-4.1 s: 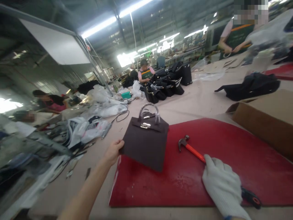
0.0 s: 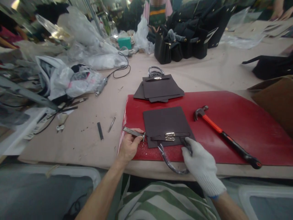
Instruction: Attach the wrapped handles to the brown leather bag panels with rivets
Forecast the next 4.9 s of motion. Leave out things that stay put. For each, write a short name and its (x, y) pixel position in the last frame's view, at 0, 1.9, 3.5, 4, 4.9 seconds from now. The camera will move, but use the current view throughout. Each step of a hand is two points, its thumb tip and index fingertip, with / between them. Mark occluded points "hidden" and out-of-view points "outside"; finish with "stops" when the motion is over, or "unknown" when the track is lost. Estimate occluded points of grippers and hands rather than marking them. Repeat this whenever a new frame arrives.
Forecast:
brown leather bag panel with wrapped handle: (168, 126) (183, 144) hidden (181, 141) (175, 131)
silver two-prong metal punch: (135, 133) (148, 145) (146, 149) (147, 147) (149, 134)
left hand: (141, 135)/(141, 133) (154, 150)/(153, 147) (154, 154)/(153, 151) (155, 153)/(153, 149) (153, 141)/(155, 137)
right hand: (186, 146)/(187, 139) (165, 171)/(160, 170) unknown

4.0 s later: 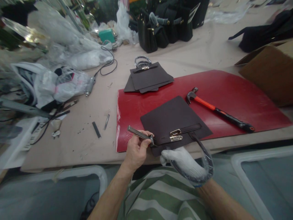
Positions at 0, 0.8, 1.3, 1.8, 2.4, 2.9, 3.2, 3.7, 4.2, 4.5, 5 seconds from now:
claw hammer with orange and black handle: (216, 109) (216, 109) (216, 109) (216, 109) (219, 111) (218, 114) (253, 99) (213, 120) stops
brown leather bag panel with wrapped handle: (174, 124) (168, 116) (166, 112) (166, 115) (166, 115) (166, 115) (166, 115) (166, 115) (164, 115) (167, 115) (163, 120)
silver two-prong metal punch: (141, 134) (141, 122) (146, 120) (149, 126) (151, 123) (153, 122) (154, 121) (153, 123) (151, 129) (144, 127) (142, 121)
left hand: (150, 139)/(148, 136) (147, 128)/(149, 125) (150, 125)/(151, 121) (152, 128)/(154, 124) (152, 128)/(155, 123) (153, 128)/(155, 124) (153, 129)/(156, 124) (153, 128)/(156, 124) (152, 129)/(155, 125) (149, 128)/(151, 125) (153, 125)/(153, 122)
right hand: (163, 154)/(163, 160) (156, 139)/(155, 142) (156, 130)/(156, 136) (180, 158)/(178, 163) (217, 111)/(219, 112) (208, 120)/(204, 120) (208, 125)/(209, 122) (210, 121)/(213, 124) (188, 123)/(190, 121) (188, 124)/(187, 124) (183, 133)/(177, 130)

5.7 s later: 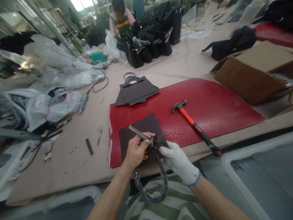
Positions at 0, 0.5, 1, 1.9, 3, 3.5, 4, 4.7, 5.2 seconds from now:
claw hammer with orange and black handle: (194, 125) (194, 125) (194, 125) (194, 125) (194, 124) (208, 121) (271, 121) (189, 128) (189, 128)
brown leather bag panel with wrapped handle: (142, 134) (140, 134) (141, 135) (139, 136) (135, 134) stops
silver two-prong metal punch: (141, 134) (140, 134) (141, 133) (144, 132) (150, 135) (153, 132) (153, 132) (153, 132) (104, 127)
left hand: (150, 139)/(150, 138) (149, 138)/(150, 138) (149, 139)/(150, 138) (150, 138)/(152, 136) (151, 140)/(153, 135) (152, 139)/(154, 136) (152, 140)/(154, 137) (152, 139)/(152, 140) (111, 129)/(111, 134)
right hand: (159, 149)/(156, 147) (156, 147)/(154, 143) (158, 154)/(154, 147) (156, 150)/(155, 150) (194, 130)/(199, 123) (201, 124)/(197, 128) (212, 137)/(202, 133) (166, 137)/(166, 129) (157, 145)/(155, 135)

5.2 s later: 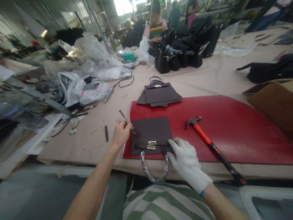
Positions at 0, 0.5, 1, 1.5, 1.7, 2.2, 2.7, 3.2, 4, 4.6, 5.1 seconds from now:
brown leather bag panel with wrapped handle: (152, 135) (151, 135) (151, 135) (157, 134) (158, 133) (159, 132) (157, 132) (158, 133) (164, 139) (165, 142) (166, 141)
silver two-prong metal punch: (126, 120) (117, 136) stops
flat dark steel punch: (107, 133) (107, 133) (107, 133) (107, 133) (107, 133) (107, 133) (107, 132) (122, 129) (151, 141) stops
left hand: (132, 123)/(131, 128) (135, 144)/(137, 141) (132, 149)/(139, 150) (143, 151)/(148, 146) (144, 152)/(148, 145) (108, 134)/(107, 135) (110, 136)/(107, 138) (127, 131)/(125, 132) (156, 145)/(156, 143) (157, 144)/(154, 142) (158, 145)/(157, 144)
right hand: (171, 151)/(170, 141) (168, 144)/(164, 143) (172, 148)/(164, 146) (167, 154)/(164, 141) (168, 150)/(166, 138) (169, 147)/(167, 137) (169, 149)/(166, 138) (172, 153)/(166, 143) (195, 165)/(197, 157) (164, 170)/(160, 171) (164, 157)/(159, 169)

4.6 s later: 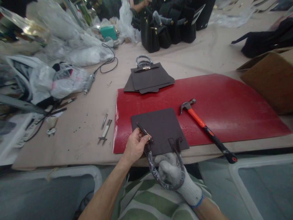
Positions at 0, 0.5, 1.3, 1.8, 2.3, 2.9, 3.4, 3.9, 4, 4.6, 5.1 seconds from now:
claw hammer with orange and black handle: (205, 127) (205, 127) (205, 127) (205, 127) (205, 127) (205, 127) (205, 127) (205, 127) (205, 127) (210, 129) (217, 143)
brown leather bag panel with wrapped handle: (158, 131) (159, 131) (156, 130) (156, 130) (156, 131) (154, 124) (152, 123) stops
flat dark steel punch: (144, 131) (145, 132) (142, 136) (143, 137) (144, 137) (144, 125) (146, 127) (150, 134) (151, 134) stops
left hand: (150, 135)/(147, 133) (151, 137)/(149, 135) (148, 140)/(145, 137) (149, 142)/(148, 139) (149, 142)/(150, 140) (148, 131)/(148, 130) (150, 132)/(150, 131) (152, 138)/(153, 135) stops
right hand: (159, 161)/(155, 161) (158, 148)/(154, 160) (156, 150)/(154, 161) (155, 150)/(153, 161) (154, 151)/(152, 159) (151, 140)/(149, 142) (149, 140)/(149, 147) (167, 167)/(168, 169) (193, 149)/(192, 148) (203, 126)/(204, 128) (204, 146)/(205, 150)

